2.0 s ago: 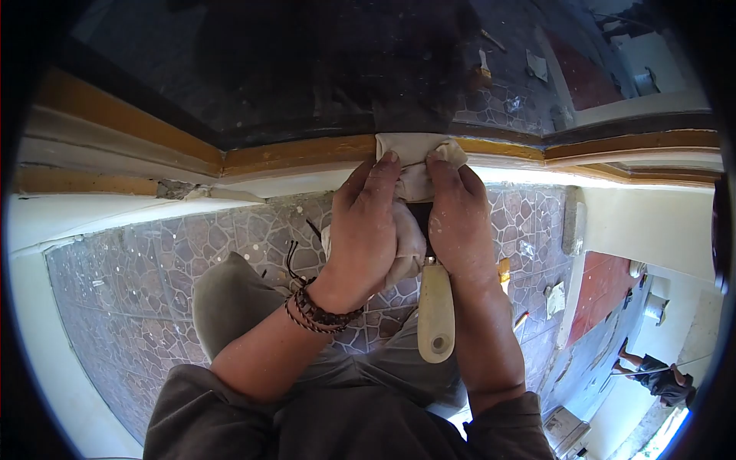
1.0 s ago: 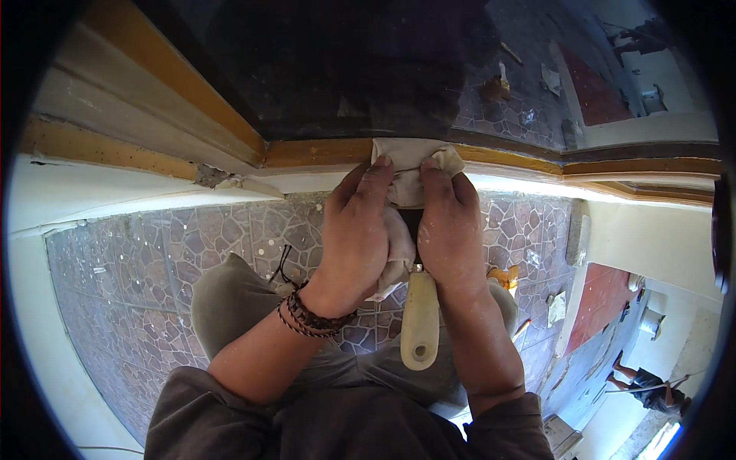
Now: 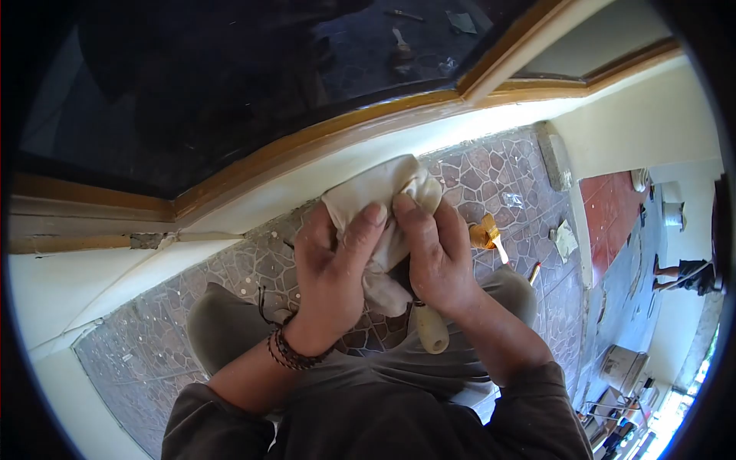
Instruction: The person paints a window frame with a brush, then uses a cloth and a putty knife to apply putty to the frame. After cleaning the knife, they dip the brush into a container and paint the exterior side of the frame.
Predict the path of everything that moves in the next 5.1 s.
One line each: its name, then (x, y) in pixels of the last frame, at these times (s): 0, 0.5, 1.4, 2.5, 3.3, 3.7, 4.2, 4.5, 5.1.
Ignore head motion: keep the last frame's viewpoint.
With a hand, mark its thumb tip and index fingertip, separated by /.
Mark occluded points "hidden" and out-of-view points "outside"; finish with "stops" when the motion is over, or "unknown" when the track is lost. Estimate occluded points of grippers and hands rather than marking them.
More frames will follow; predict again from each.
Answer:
stained white wiping cloth: (385, 213) (477, 236) (495, 222) (450, 134) (452, 142) (440, 121) (463, 89) (461, 87) (452, 87)
putty knife with cream handle: (421, 305) (510, 316) (502, 217) (455, 226) (447, 231) (422, 222) (415, 185) (410, 195) (411, 209)
left hand: (369, 205)/(374, 185) (473, 197)/(479, 184) (511, 267)/(500, 187) (474, 154)/(441, 133) (481, 237)/(444, 142) (449, 210)/(442, 135) (448, 171)/(460, 101) (446, 168)/(452, 102) (437, 170)/(439, 107)
right hand: (402, 202)/(387, 200) (494, 224)/(473, 216) (504, 190)/(475, 187) (468, 131)/(444, 136) (472, 132)/(446, 128) (460, 124)/(448, 120) (472, 92)/(451, 109) (469, 94)/(450, 100) (456, 99)/(449, 105)

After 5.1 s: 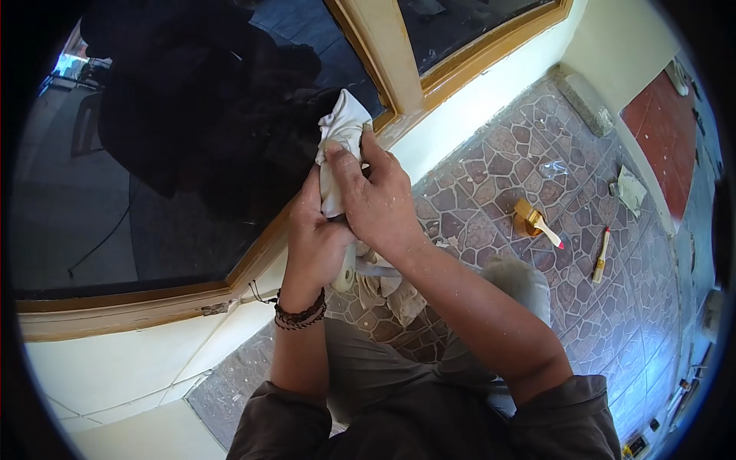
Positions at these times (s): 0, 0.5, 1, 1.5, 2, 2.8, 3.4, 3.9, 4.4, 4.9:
stained white wiping cloth: (343, 132) (377, 159) (405, 223) (410, 250) (399, 243) (388, 243) (383, 255) (372, 170) (357, 131) (362, 126)
putty knife with cream handle: (346, 255) (393, 218) (423, 214) (425, 237) hidden hidden hidden (394, 262) (346, 255) (352, 251)
left hand: (361, 213)/(343, 155) (408, 253)/(369, 195) (357, 220)/(350, 197) (363, 243)/(347, 232) (365, 222)/(360, 210) (371, 210)/(366, 199) (379, 222)/(385, 185) (366, 182)/(369, 173) (350, 145)/(342, 142) (361, 140)/(351, 141)
right hand: (334, 151)/(368, 138) (389, 170)/(361, 169) (440, 204)/(396, 186) (439, 236)/(409, 199) (426, 224)/(400, 203) (385, 224)/(386, 212) (390, 196)/(380, 222) (386, 140)/(361, 147) (368, 126)/(344, 121) (378, 118)/(354, 113)

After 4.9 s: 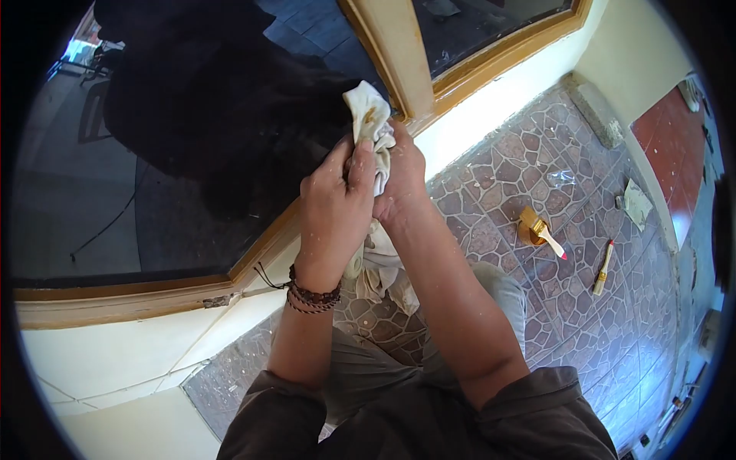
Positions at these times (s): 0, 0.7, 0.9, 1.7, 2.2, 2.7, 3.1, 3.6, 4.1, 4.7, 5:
stained white wiping cloth: (371, 129) (361, 146) (363, 144) (373, 127) (374, 125) (355, 164) (474, 227) (515, 242) (498, 305) (506, 293) (505, 301)
putty knife with cream handle: (355, 253) (369, 251) (374, 251) (381, 238) (379, 247) (408, 295) (429, 331) (509, 271) (547, 294) (562, 304) hidden
crumpled off-white rag: (385, 274) (385, 274) (385, 274) (385, 274) (385, 274) (385, 274) (385, 274) (385, 274) (385, 274) (472, 296) (488, 294)
left hand: (370, 145)/(360, 144) (366, 155)/(359, 158) (372, 153)/(363, 158) (384, 140)/(374, 139) (383, 140)/(375, 139) (368, 199)/(359, 189) (431, 299)/(435, 268) (472, 348)/(464, 329) (475, 318)/(469, 303) (499, 299)/(503, 279) (507, 304)/(516, 285)
right hand: (388, 121)/(364, 115) (389, 136)/(364, 128) (393, 138)/(367, 129) (399, 122)/(374, 118) (401, 122)/(376, 116) (383, 158)/(354, 158) (491, 185)/(431, 197) (501, 217)/(492, 208) (512, 278)/(506, 285) (518, 288)/(530, 260) (517, 295)/(519, 281)

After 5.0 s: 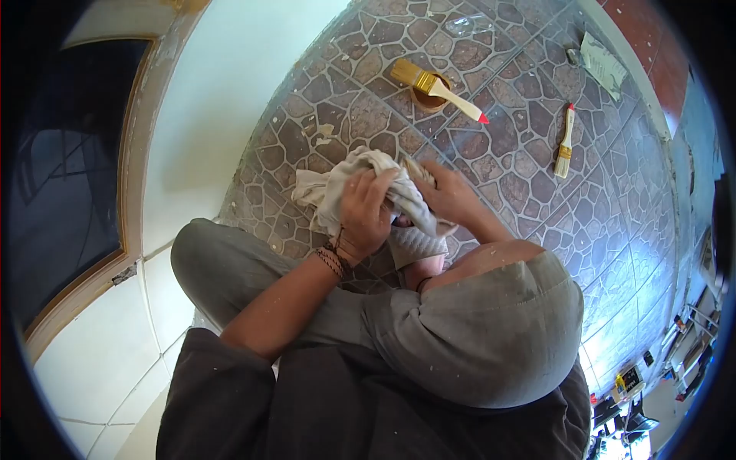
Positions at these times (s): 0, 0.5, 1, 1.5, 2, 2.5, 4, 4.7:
stained white wiping cloth: (403, 193) (498, 213) (537, 188) stops
crumpled off-white rag: (333, 190) (380, 206) (524, 207) stops
wide paintbrush with red-tipped handle: (438, 90) (438, 90) (438, 90) (438, 90) (438, 90) hidden (518, 71) outside
small cup of ochre paint: (430, 94) (430, 94) (430, 94) (430, 94) (430, 94) (430, 94) (430, 94) (340, 86)
left hand: (390, 198)/(392, 168) (436, 218)/(446, 189) (426, 215)/(426, 202) (270, 209)/(268, 220) (285, 238)/(276, 224) (159, 200)/(145, 170) (451, 136)/(411, 75) (356, 113)/(320, 75)
right hand: (417, 184)/(423, 163) (571, 241)/(559, 236) (575, 241)/(575, 232) (200, 100)/(228, 109) (199, 248)/(197, 237) (162, 207)/(118, 188) (576, 73)/(553, 65) unknown

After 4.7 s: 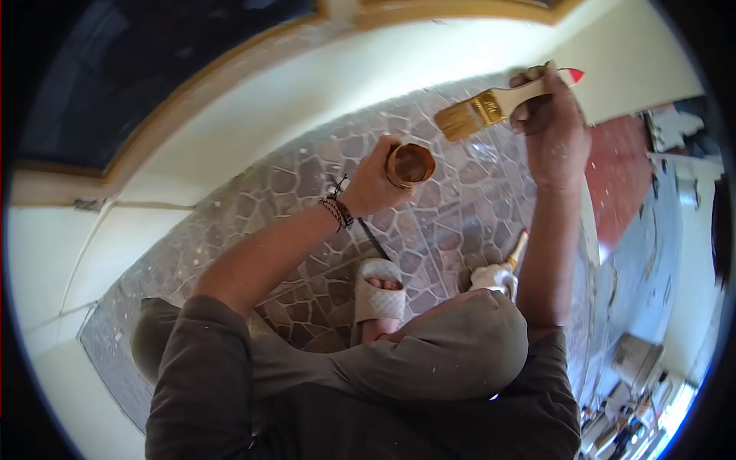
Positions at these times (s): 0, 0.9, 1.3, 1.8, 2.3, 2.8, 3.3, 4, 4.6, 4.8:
wide paintbrush with red-tipped handle: (504, 102) hidden hidden hidden hidden (51, 192) (56, 200) (51, 196) (48, 209) (51, 210)
small cup of ochre paint: (411, 164) (83, 241) (79, 226) (88, 197) (85, 211) (93, 194) (93, 198) (92, 194) (88, 194) (82, 195)
left hand: (412, 189)/(404, 149) (101, 279)/(75, 216) (94, 274)/(70, 197) (96, 249)/(77, 174) (94, 240)/(71, 194) (103, 209)/(77, 176) (102, 210)/(77, 180) (102, 216)/(76, 180) (98, 221)/(76, 178) (90, 223)/(74, 177)

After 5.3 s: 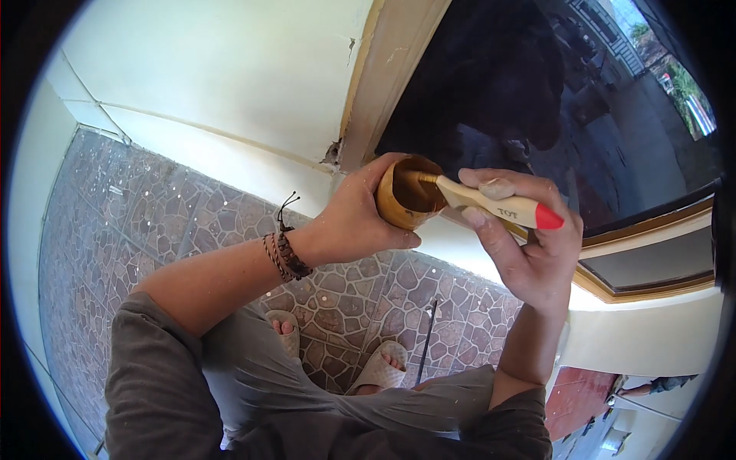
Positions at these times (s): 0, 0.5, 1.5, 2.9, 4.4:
wide paintbrush with red-tipped handle: (471, 198) (466, 199) (460, 216) (541, 93) hidden
small cup of ochre paint: (412, 191) (415, 190) (415, 197) (348, 170) hidden
left hand: (418, 244)/(424, 170) (417, 237)/(424, 159) (418, 247)/(428, 176) (371, 242)/(359, 134) unknown
right hand: (466, 221)/(483, 188) (451, 210)/(481, 195) (472, 245)/(472, 232) (618, 131)/(599, 122) unknown

